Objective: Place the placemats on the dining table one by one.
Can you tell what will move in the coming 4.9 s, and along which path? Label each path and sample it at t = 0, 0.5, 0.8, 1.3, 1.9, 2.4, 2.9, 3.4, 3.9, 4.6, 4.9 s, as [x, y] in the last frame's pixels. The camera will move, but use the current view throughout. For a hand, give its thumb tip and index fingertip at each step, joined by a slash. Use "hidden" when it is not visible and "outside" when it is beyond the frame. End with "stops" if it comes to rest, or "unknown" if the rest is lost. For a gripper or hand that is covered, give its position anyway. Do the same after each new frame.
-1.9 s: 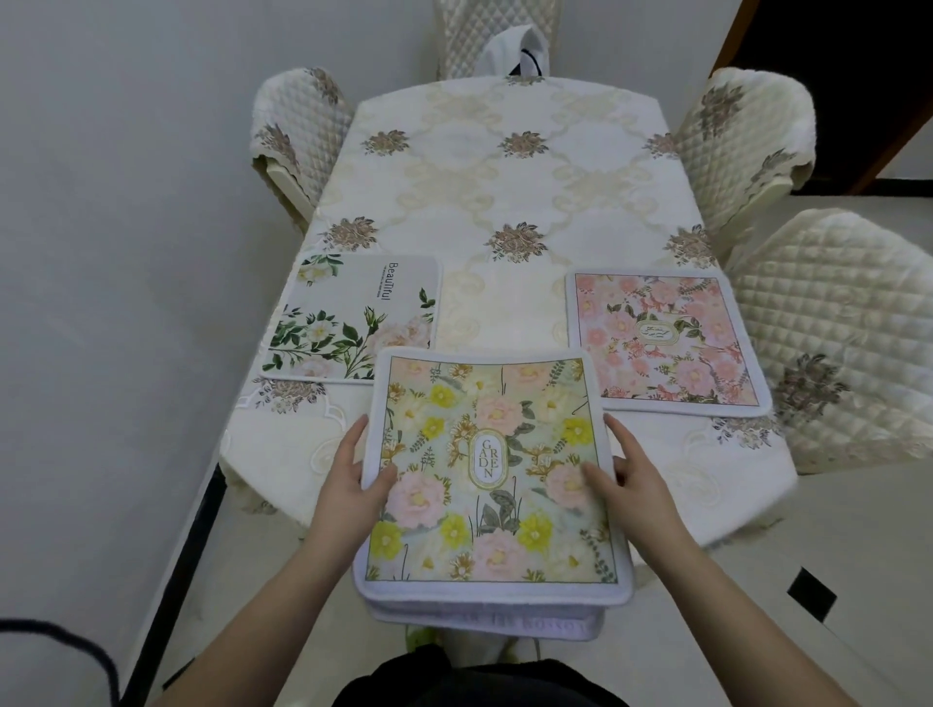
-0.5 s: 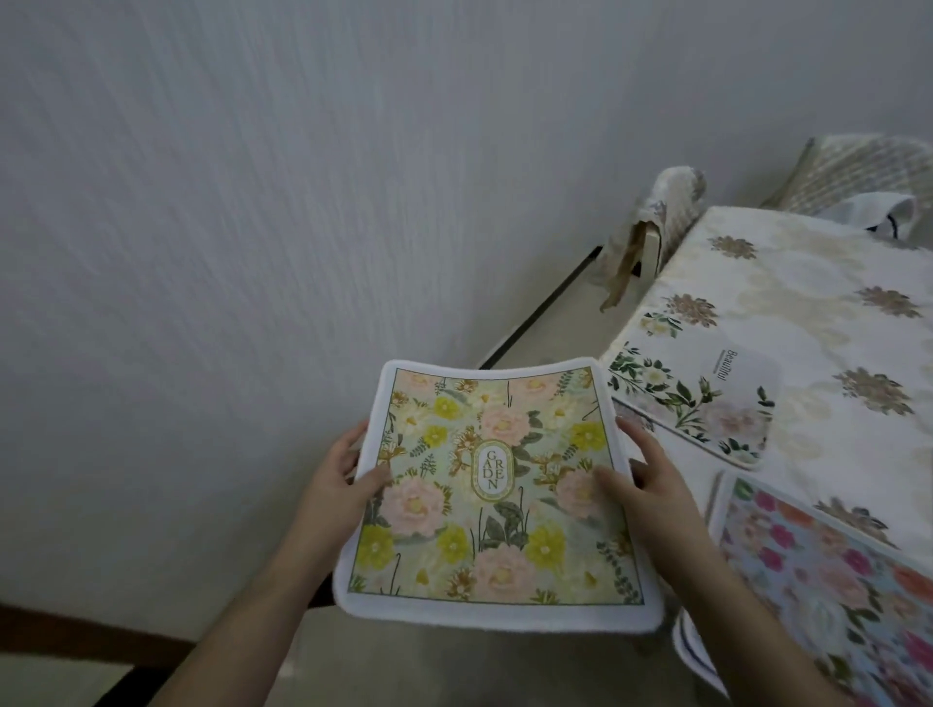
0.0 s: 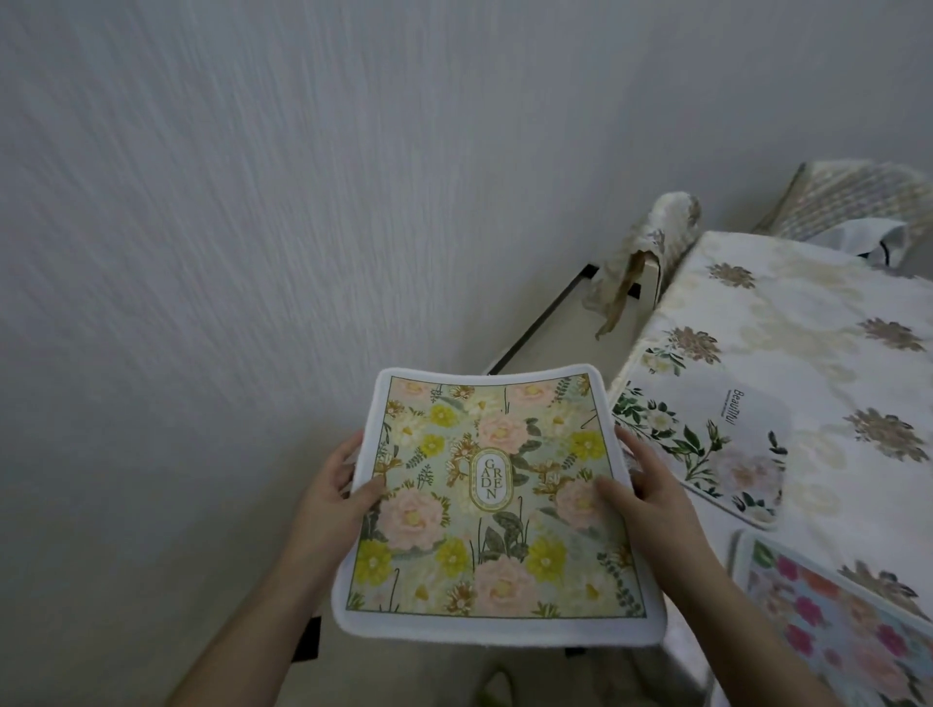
green placemat with yellow and pink flowers: [493, 485] [511, 397] [513, 364] [486, 308] [515, 274] [558, 240] [584, 205] [612, 195] [645, 186] [682, 193] [700, 195]
left hand: [384, 477]/[373, 432] [421, 381]/[411, 344] [431, 339]/[426, 307] [418, 275]/[420, 248] [459, 239]/[465, 210] [505, 209]/[511, 186] [537, 177]/[545, 155] [570, 169]/[577, 153] [604, 158]/[613, 141] [646, 166]/[657, 153] [675, 165]/[690, 154]
right hand: [598, 475]/[611, 424] [601, 382]/[612, 345] [598, 357]/[611, 324] [557, 309]/[578, 283] [577, 281]/[604, 262] [619, 243]/[642, 226] [636, 206]/[660, 194] [662, 194]/[688, 182] [694, 191]/[719, 179] [723, 198]/[750, 192] [734, 202]/[763, 200]

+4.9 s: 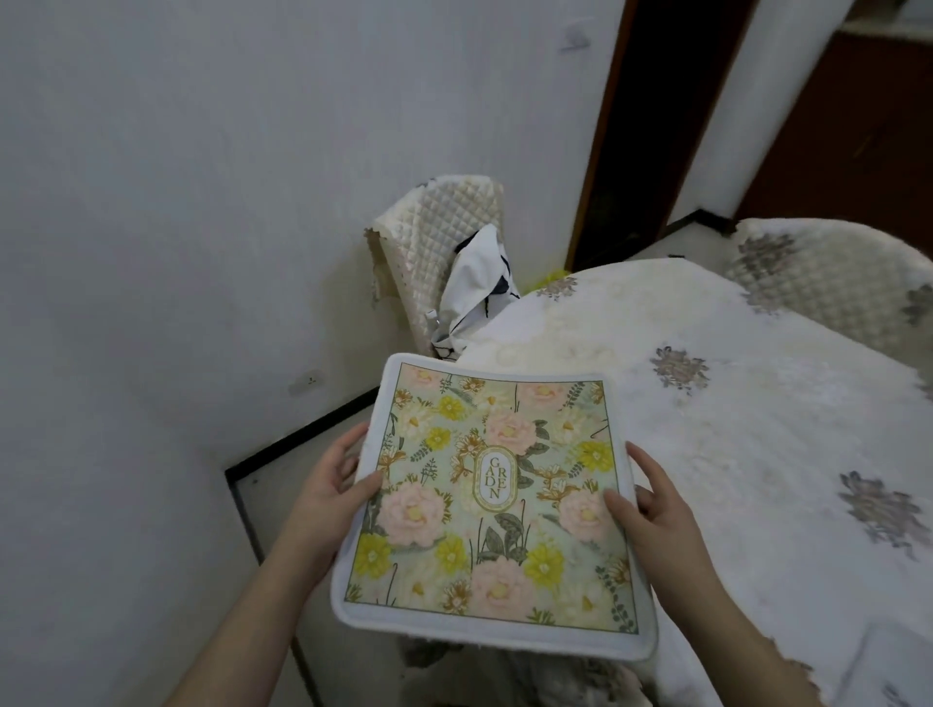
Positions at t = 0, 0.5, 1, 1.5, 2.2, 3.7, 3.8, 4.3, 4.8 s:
green placemat with yellow and pink flowers: [496, 484] [618, 489] [705, 510] [676, 515] [648, 512] stops
left hand: [385, 475]/[376, 425] [515, 437]/[523, 394] [611, 441]/[619, 403] [601, 450]/[611, 419] [580, 455]/[592, 424] [665, 466]/[681, 445] [666, 466]/[682, 444] [633, 440]/[649, 421] [617, 535]/[637, 509]
right hand: [605, 487]/[623, 440] [740, 540]/[776, 503] [829, 586]/[868, 559] [772, 586]/[808, 575] [733, 585]/[758, 576] [692, 486]/[723, 479] [704, 498]/[740, 491] [743, 553]/[780, 545] [645, 543]/[670, 529]

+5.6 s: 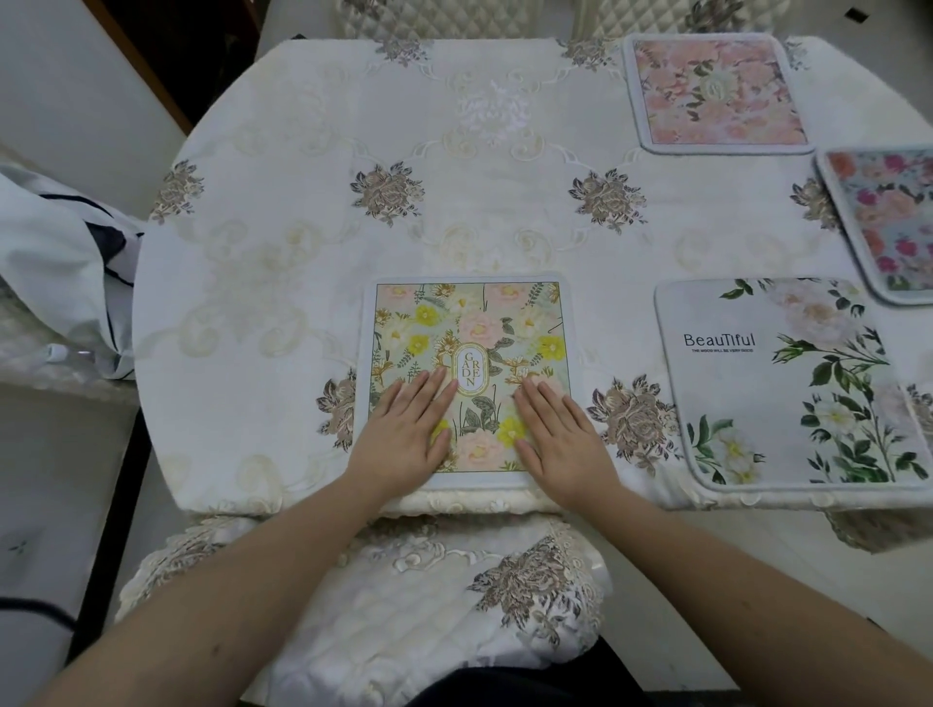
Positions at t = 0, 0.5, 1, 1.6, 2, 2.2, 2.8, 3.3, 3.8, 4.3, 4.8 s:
left hand: [445, 427]/[449, 381] [429, 426]/[431, 383] [426, 363]/[417, 324] [404, 372]/[394, 330] [374, 392]/[356, 348] [395, 396]/[384, 353] [750, 444]/[730, 381] outside outside outside outside
right hand: [520, 435]/[523, 393] [546, 445]/[555, 396] [500, 359]/[509, 323] [529, 367]/[547, 327] [562, 409]/[585, 367] [582, 419]/[604, 382] [916, 544]/outside outside outside outside outside

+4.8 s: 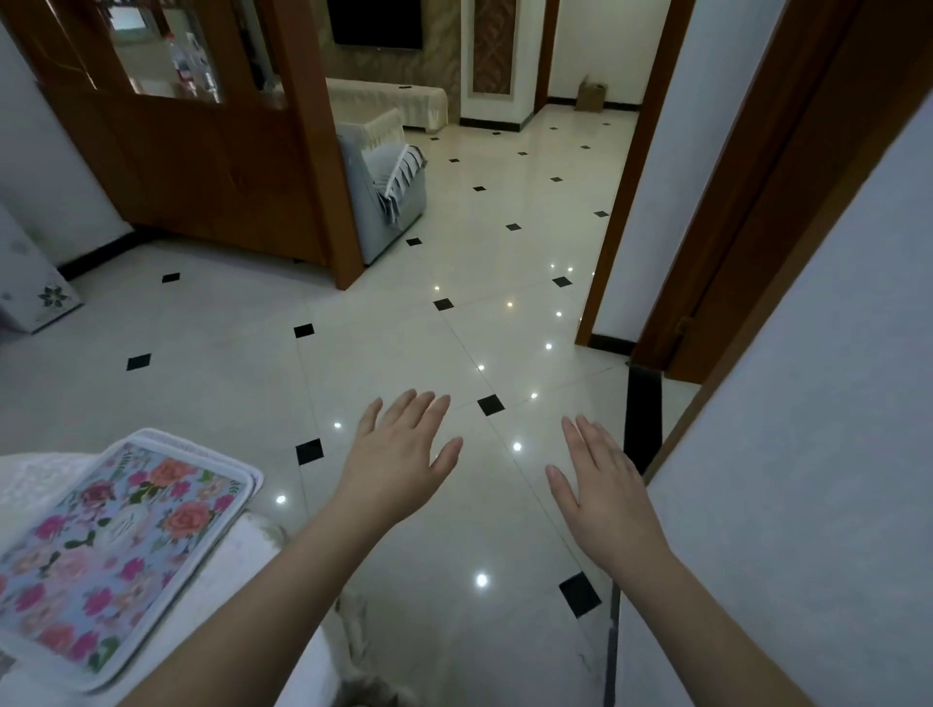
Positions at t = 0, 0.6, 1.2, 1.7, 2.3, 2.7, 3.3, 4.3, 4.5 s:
left hand: [457, 438]/[445, 390] [402, 345]/[390, 320] [367, 327]/[345, 314] [330, 309]/[300, 305] [200, 337]/[167, 341] [131, 386]/[94, 399] [75, 445]/[29, 486] [180, 538]/[166, 595] [170, 531]/[162, 595]
right hand: [552, 461]/[568, 413] [487, 350]/[498, 322] [421, 320]/[426, 315] [376, 283]/[374, 279] [242, 304]/[235, 296] [167, 333]/[159, 330] [75, 390]/[50, 407] [89, 506]/[36, 536] [101, 500]/[38, 534]

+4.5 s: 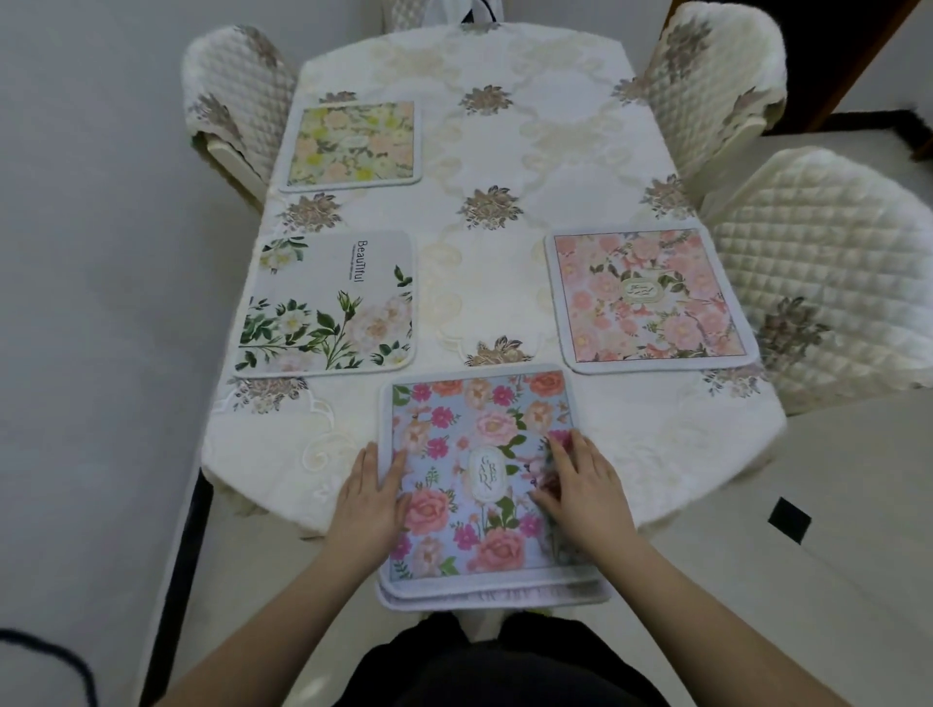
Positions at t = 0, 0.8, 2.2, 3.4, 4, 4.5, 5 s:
blue placemat with pink and orange flowers: [485, 474] [487, 475] [583, 493] outside outside outside outside
left hand: [412, 488]/[396, 446] [406, 487]/[398, 448] [468, 435]/[456, 380] outside outside outside outside
right hand: [529, 483]/[555, 431] [547, 470]/[575, 433] [720, 522]/[759, 473] outside outside outside outside

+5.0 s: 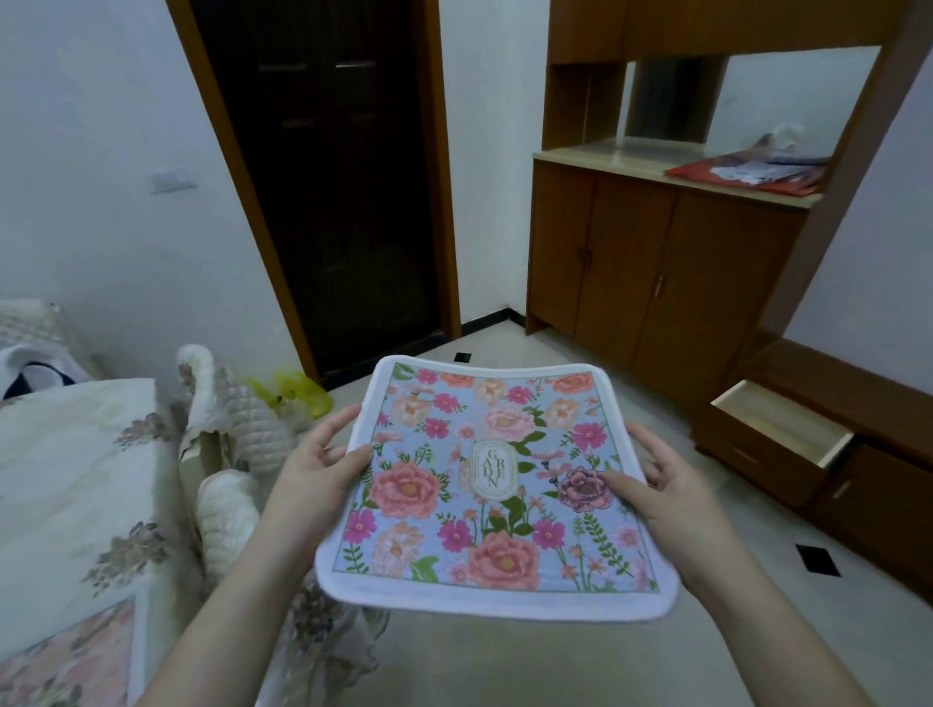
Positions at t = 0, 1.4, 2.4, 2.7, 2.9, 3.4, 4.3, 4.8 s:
blue placemat with pink and orange flowers: [494, 471] [390, 306] [298, 290] [291, 277] [285, 268] [242, 268] [150, 282] [121, 301]
left hand: [374, 448]/[370, 409] [327, 310]/[313, 295] [242, 298]/[229, 289] [241, 282]/[227, 276] [239, 271]/[223, 266] [199, 274]/[181, 273] [109, 292]/[87, 295] [86, 311]/[60, 319]
right hand: [600, 471]/[618, 420] [442, 293]/[443, 273] [340, 275]/[339, 261] [330, 265]/[328, 253] [322, 258]/[318, 248] [274, 255]/[271, 246] [174, 267]/[166, 261] [137, 285]/[119, 281]

